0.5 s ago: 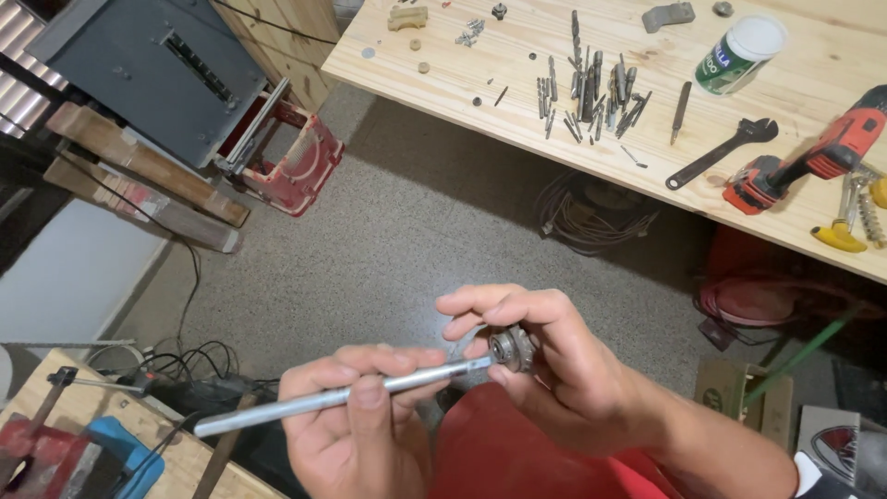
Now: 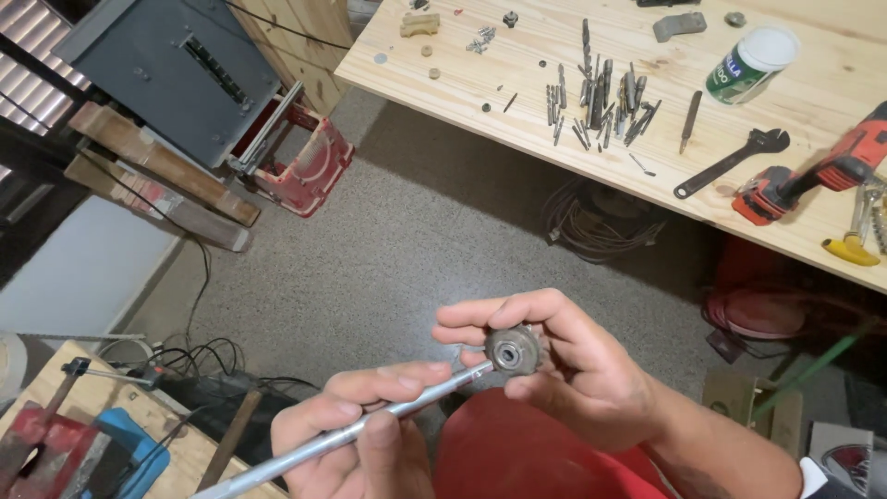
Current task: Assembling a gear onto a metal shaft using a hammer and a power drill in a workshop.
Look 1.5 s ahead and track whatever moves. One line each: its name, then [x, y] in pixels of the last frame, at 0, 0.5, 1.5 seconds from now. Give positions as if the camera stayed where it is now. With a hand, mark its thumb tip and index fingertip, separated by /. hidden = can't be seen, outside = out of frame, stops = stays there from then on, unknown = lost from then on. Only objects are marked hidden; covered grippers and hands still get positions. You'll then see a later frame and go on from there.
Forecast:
long silver metal shaft: [344, 435] [404, 357] [402, 388]
metal bevel gear: [514, 351] [492, 351] [497, 362]
left hand: [381, 419]/[351, 414] [453, 372]/[462, 336] [479, 383]/[474, 342]
right hand: [518, 386]/[496, 328] [477, 393]/[478, 318] [495, 409]/[480, 326]

